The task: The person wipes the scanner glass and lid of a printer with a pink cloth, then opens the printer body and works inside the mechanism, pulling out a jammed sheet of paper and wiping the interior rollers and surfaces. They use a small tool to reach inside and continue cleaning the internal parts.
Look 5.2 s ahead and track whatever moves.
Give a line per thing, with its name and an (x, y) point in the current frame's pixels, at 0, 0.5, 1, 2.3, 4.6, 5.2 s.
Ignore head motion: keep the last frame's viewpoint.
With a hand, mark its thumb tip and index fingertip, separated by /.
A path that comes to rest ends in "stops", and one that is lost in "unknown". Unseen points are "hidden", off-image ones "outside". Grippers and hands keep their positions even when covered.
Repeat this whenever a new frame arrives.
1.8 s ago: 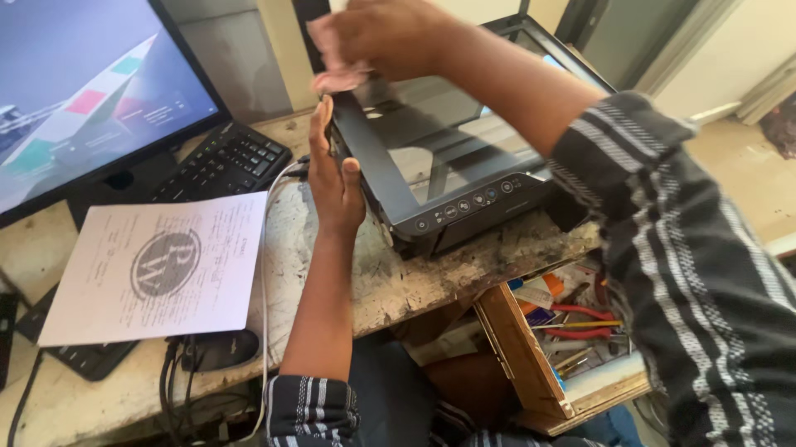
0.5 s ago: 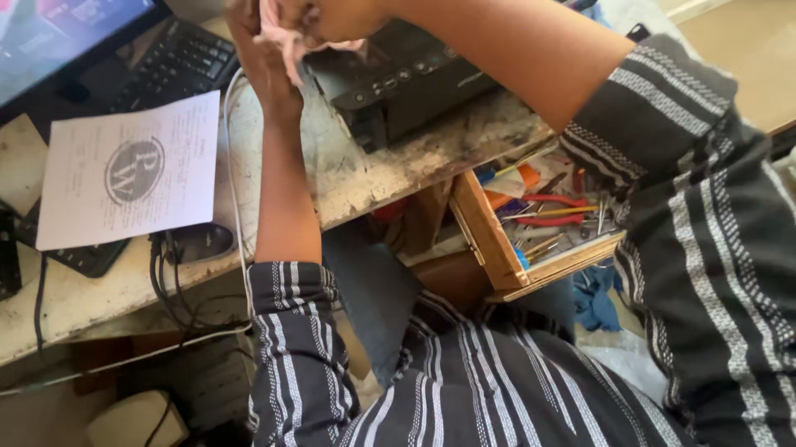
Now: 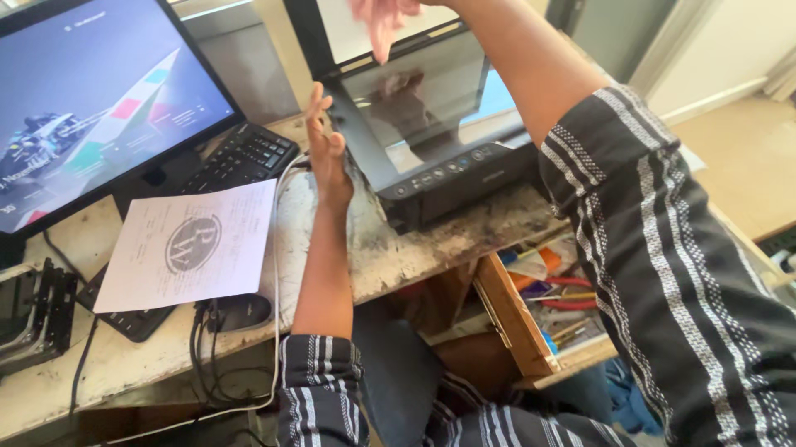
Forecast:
pink cloth: (383, 19) (357, 88) (378, 165) (379, 167) hidden (616, 81)
left hand: (336, 130)/(329, 91) (354, 140)/(331, 98) (342, 148)/(330, 96) (356, 141)/(332, 96) (371, 159)/(344, 105) (371, 157)/(344, 104)
right hand: (375, 45)/(373, 46) (342, 81)/(348, 82) (389, 158)/(371, 159) (388, 170)/(395, 167) unknown

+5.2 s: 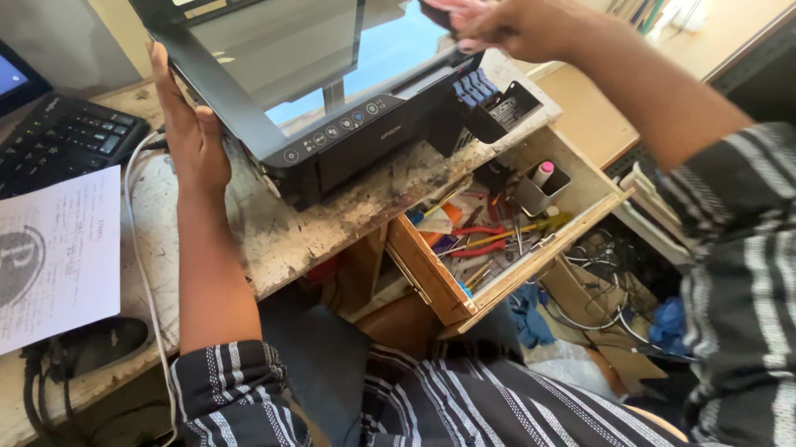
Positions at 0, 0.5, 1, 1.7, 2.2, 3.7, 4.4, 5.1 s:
pink cloth: (463, 17) (285, 89) (350, 104) (263, 132) (369, 114) hidden (505, 24) hidden
right hand: (479, 45)/(464, 33) (317, 95)/(298, 81) (393, 126)/(368, 108) (282, 172)/(253, 142) (407, 126)/(397, 111) unknown

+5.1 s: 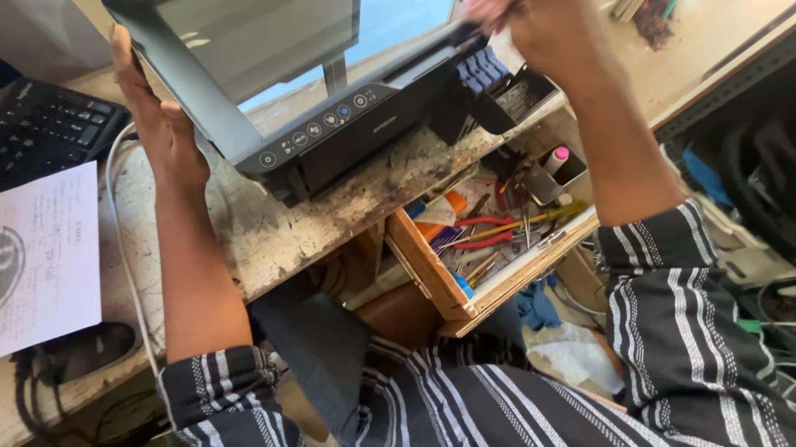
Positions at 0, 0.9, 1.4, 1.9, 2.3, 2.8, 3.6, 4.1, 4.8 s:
pink cloth: hidden hidden hidden hidden (285, 75) (202, 56) (380, 79) (432, 87) (426, 93)
left hand: (169, 109)/(125, 38) (172, 113)/(126, 38) (167, 107)/(124, 35) (165, 104)/(123, 36) (170, 100)/(125, 35) (169, 88)/(124, 28) (163, 106)/(121, 36) (157, 111)/(126, 41) (155, 112)/(118, 43)

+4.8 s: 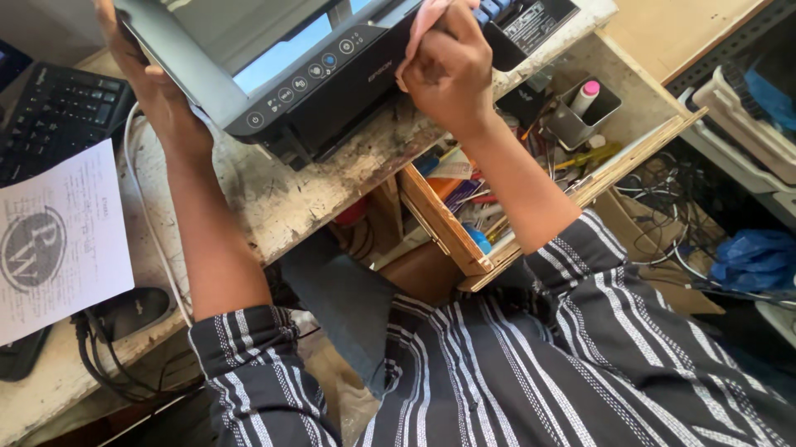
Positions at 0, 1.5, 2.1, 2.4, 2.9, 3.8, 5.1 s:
pink cloth: (425, 27) outside (514, 86) (493, 65) (295, 117) (341, 94) (420, 138)
black printer: (311, 43) (311, 43) (326, 16) (327, 17) (346, 36) stops
black ink tank cover: (532, 27) (532, 27) outside outside stops
left hand: (154, 79)/(110, 12) (258, 96)/(224, 64) (305, 102)/(297, 93) (346, 154)/(344, 154) (341, 187)/(322, 183) (340, 184)/(320, 200) (345, 208)/(322, 217)
right hand: (408, 59)/(415, 57) outside (535, 21)/(526, 14) outside (320, 145)/(315, 139) (354, 129)/(322, 105) (452, 147)/(432, 134)

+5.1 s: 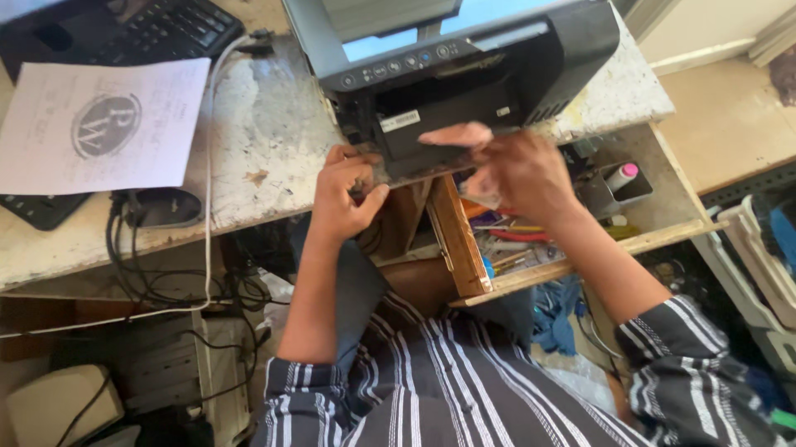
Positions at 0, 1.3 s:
pink cloth: (470, 155) (525, 246)
left hand: (382, 192)/(360, 192) (392, 192)/(397, 177)
right hand: (492, 175)/(479, 158) (490, 183)/(498, 149)

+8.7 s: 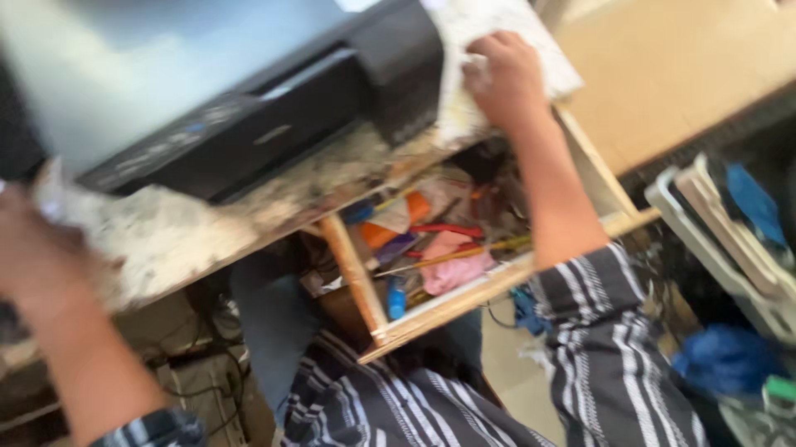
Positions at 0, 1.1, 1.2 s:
black printer: (243, 106) (298, 91) (296, 90)
printer scanner lid: (174, 62) outside outside
right hand: (466, 66)/(470, 53) outside outside

